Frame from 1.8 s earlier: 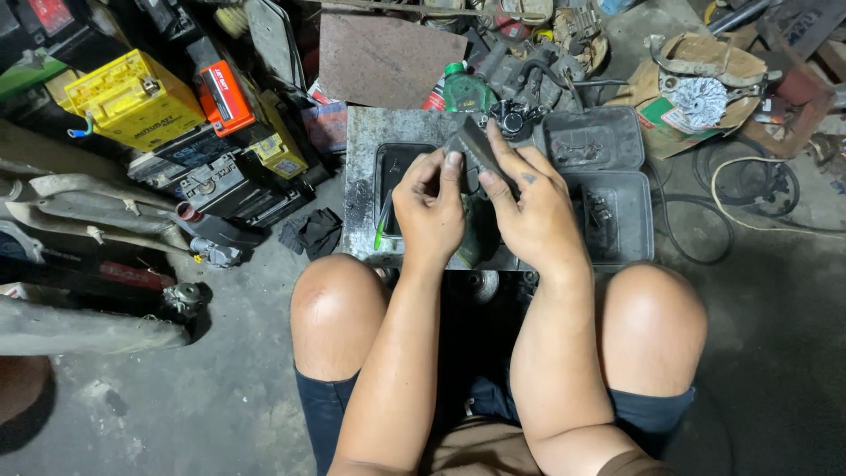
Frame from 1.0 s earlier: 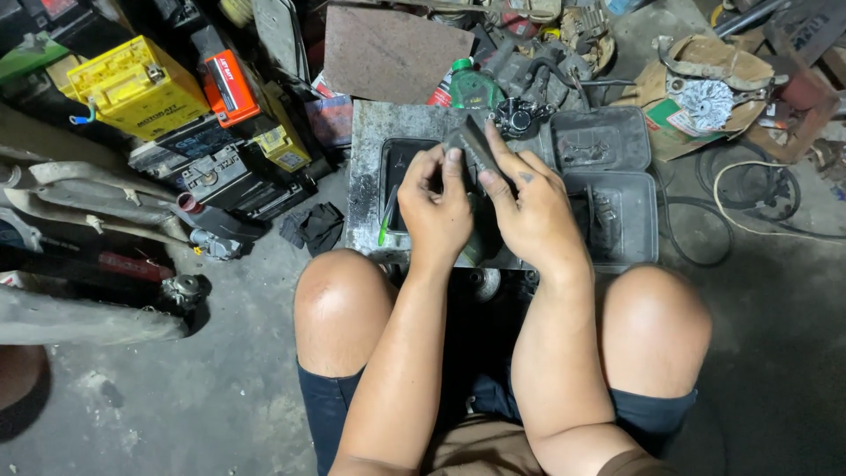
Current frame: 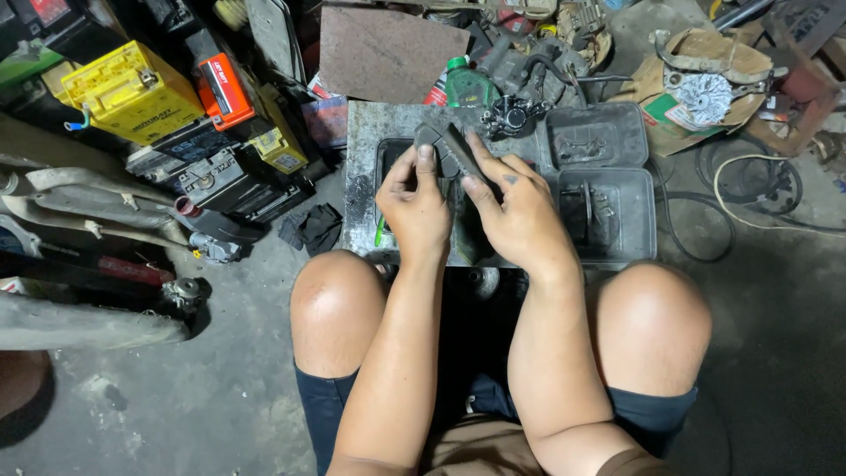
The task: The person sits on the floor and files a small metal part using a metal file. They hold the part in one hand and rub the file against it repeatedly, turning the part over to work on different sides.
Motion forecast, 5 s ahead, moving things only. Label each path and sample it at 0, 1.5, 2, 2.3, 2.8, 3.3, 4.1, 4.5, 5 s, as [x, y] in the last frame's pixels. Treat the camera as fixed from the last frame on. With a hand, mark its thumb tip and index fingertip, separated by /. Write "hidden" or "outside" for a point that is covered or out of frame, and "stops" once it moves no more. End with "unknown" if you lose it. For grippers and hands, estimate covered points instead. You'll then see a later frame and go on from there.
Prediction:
small gray metal brake pad: [436, 147] [437, 148] [451, 150] [460, 150] [466, 148] [460, 151] [467, 138] [469, 141] [461, 151]
dark flat rectangular file: [467, 159] [467, 161] [476, 155] [482, 147] [492, 132] [525, 120] [524, 145] [529, 142] [518, 140]
left hand: [428, 148]/[434, 143] [427, 148]/[433, 144] [440, 148]/[448, 146] [450, 149]/[457, 146] [458, 147]/[466, 150] [450, 147]/[458, 144] [486, 153]/[483, 147] [488, 156]/[479, 157] [439, 137]/[448, 163]
right hand: [468, 182]/[465, 138] [469, 183]/[467, 143] [478, 180]/[478, 139] [484, 173]/[484, 131] [494, 154]/[499, 118] [519, 137]/[490, 160] [495, 165]/[498, 166] [498, 161]/[502, 163] [492, 160]/[493, 171]

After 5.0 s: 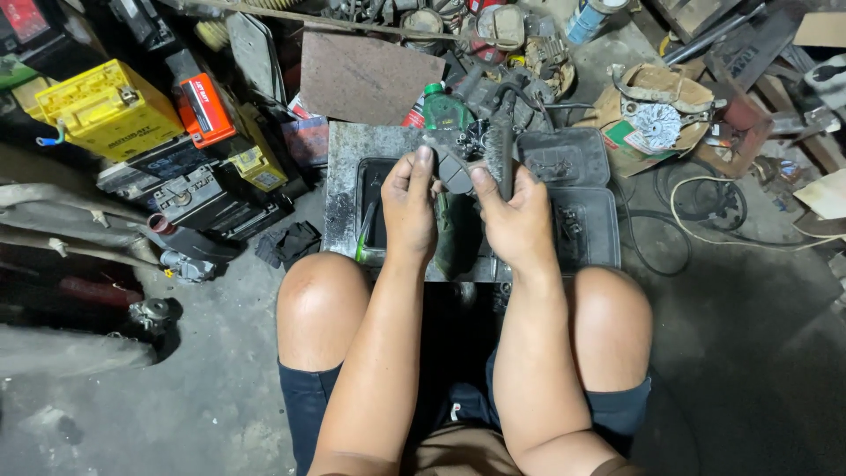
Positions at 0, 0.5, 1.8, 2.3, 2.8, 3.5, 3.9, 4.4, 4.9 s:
small gray metal brake pad: [447, 164] [441, 152] [449, 157] [437, 155] [445, 155] [446, 158] [453, 162] [464, 166] [455, 181]
dark flat rectangular file: [498, 155] [488, 155] [477, 150] [467, 165] [475, 159] [476, 159] [483, 159] [496, 147] [501, 150]
left hand: [426, 151]/[434, 174] [440, 157]/[442, 161] [451, 174]/[449, 171] [441, 168]/[443, 166] [449, 168]/[449, 166] [447, 171]/[449, 166] [454, 173]/[460, 169] [459, 175]/[468, 172] [473, 184]/[463, 176]
right hand: [475, 173]/[475, 183] [460, 174]/[466, 176] [465, 175]/[484, 134] [455, 189]/[472, 150] [463, 184]/[481, 145] [462, 183]/[478, 147] [471, 180]/[488, 140] [479, 174]/[496, 139] [486, 167]/[489, 152]

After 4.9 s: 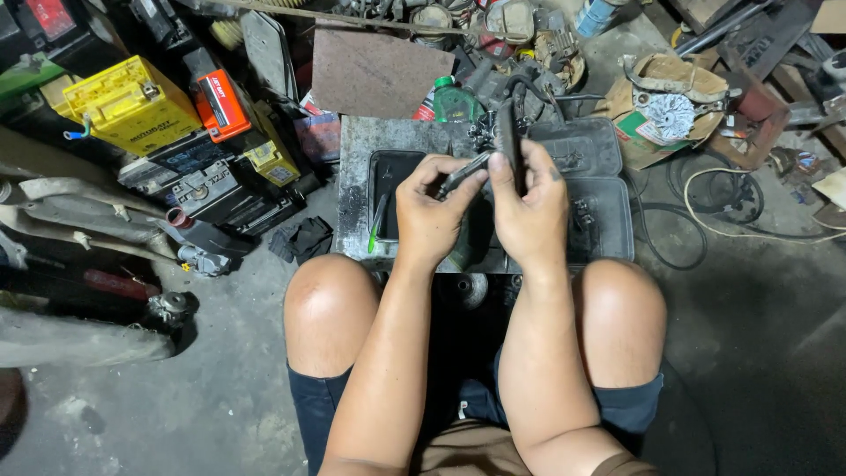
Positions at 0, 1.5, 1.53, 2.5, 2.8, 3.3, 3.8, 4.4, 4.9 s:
small gray metal brake pad: [464, 172] [445, 161] [445, 161] [445, 168] [445, 165] [447, 171] [446, 171] [423, 157] [427, 156]
dark flat rectangular file: [510, 140] [481, 150] [482, 149] [493, 148] [494, 147] [491, 153] [491, 154] [486, 156] [482, 156]
left hand: [482, 175]/[472, 167] [452, 161]/[448, 151] [454, 162]/[449, 152] [463, 163]/[461, 155] [462, 164]/[453, 147] [469, 169]/[464, 157] [466, 171]/[459, 153] [446, 155]/[437, 152] [440, 155]/[442, 156]
right hand: [495, 157]/[499, 142] [472, 169]/[485, 133] [474, 168]/[487, 131] [478, 163]/[495, 127] [479, 159]/[501, 125] [472, 167]/[500, 147] [471, 167]/[499, 147] [466, 170]/[491, 150] [462, 168]/[487, 145]

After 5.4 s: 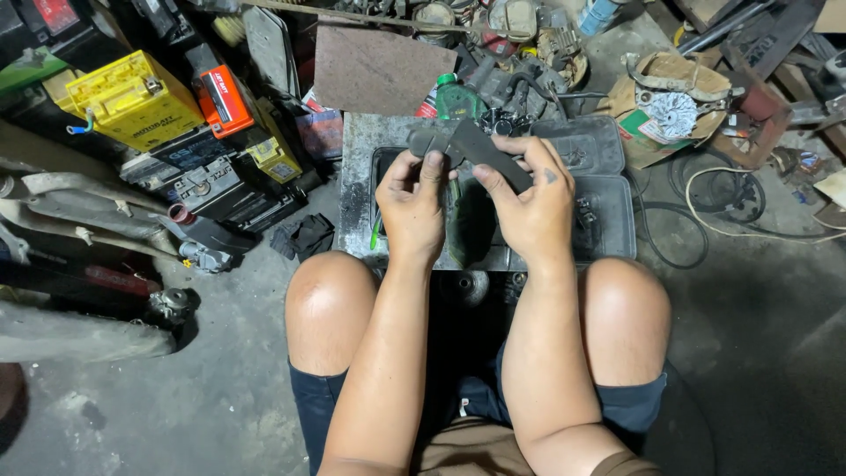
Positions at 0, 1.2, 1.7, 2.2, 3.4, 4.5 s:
small gray metal brake pad: [431, 140] [445, 144] [447, 148] [454, 149] [464, 162] [466, 170]
left hand: [434, 153]/[438, 154] [452, 154]/[456, 173] [447, 156]/[455, 169] [459, 160]/[461, 188] [458, 164]/[465, 179] [459, 164]/[468, 174]
right hand: [473, 165]/[495, 146] [471, 167]/[491, 153] [469, 167]/[491, 153] [472, 162]/[496, 152] [476, 163]/[501, 149] [492, 153]/[504, 141]

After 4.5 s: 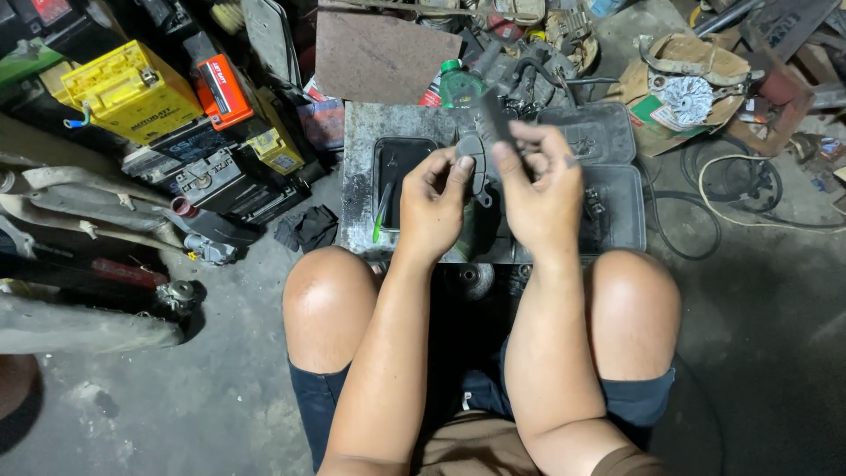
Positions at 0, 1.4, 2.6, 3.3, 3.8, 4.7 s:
small gray metal brake pad: [472, 160] [455, 155] [462, 159] [460, 152] [448, 143] [424, 142]
dark flat rectangular file: [498, 127] [505, 141] [502, 141] [511, 140] [494, 123] [483, 129]
left hand: [464, 154]/[474, 165] [463, 159]/[467, 154] [467, 162]/[476, 152] [460, 155]/[467, 150] [445, 145]/[440, 134] [427, 135]/[409, 143]
right hand: [499, 143]/[512, 130] [486, 154]/[510, 133] [484, 154]/[510, 131] [493, 154]/[521, 132] [495, 141]/[505, 126] [491, 145]/[492, 132]

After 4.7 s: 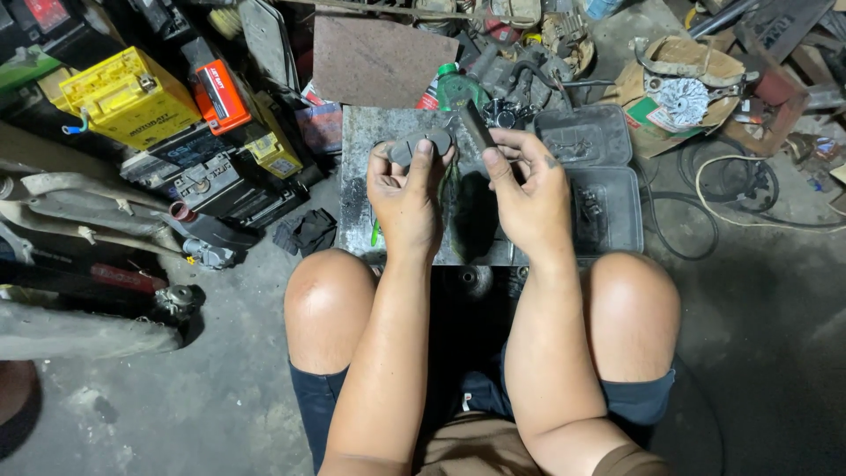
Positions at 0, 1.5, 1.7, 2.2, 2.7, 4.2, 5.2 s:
small gray metal brake pad: [420, 145] [443, 143] [436, 146] [436, 147] [433, 145] [422, 144] [443, 147]
dark flat rectangular file: [478, 132] [486, 145] [487, 147] [482, 142] [468, 146] [468, 156] [473, 139]
left hand: [423, 139]/[405, 146] [451, 153]/[440, 146] [434, 145]/[424, 140] [436, 148]/[427, 140] [436, 147]/[430, 138] [418, 146]/[414, 138] [447, 153]/[445, 146]
right hand: [486, 148]/[488, 135] [474, 165]/[488, 135] [480, 167]/[494, 137] [481, 160]/[488, 133] [464, 166]/[475, 139] [465, 180]/[473, 152] [461, 162]/[483, 135]

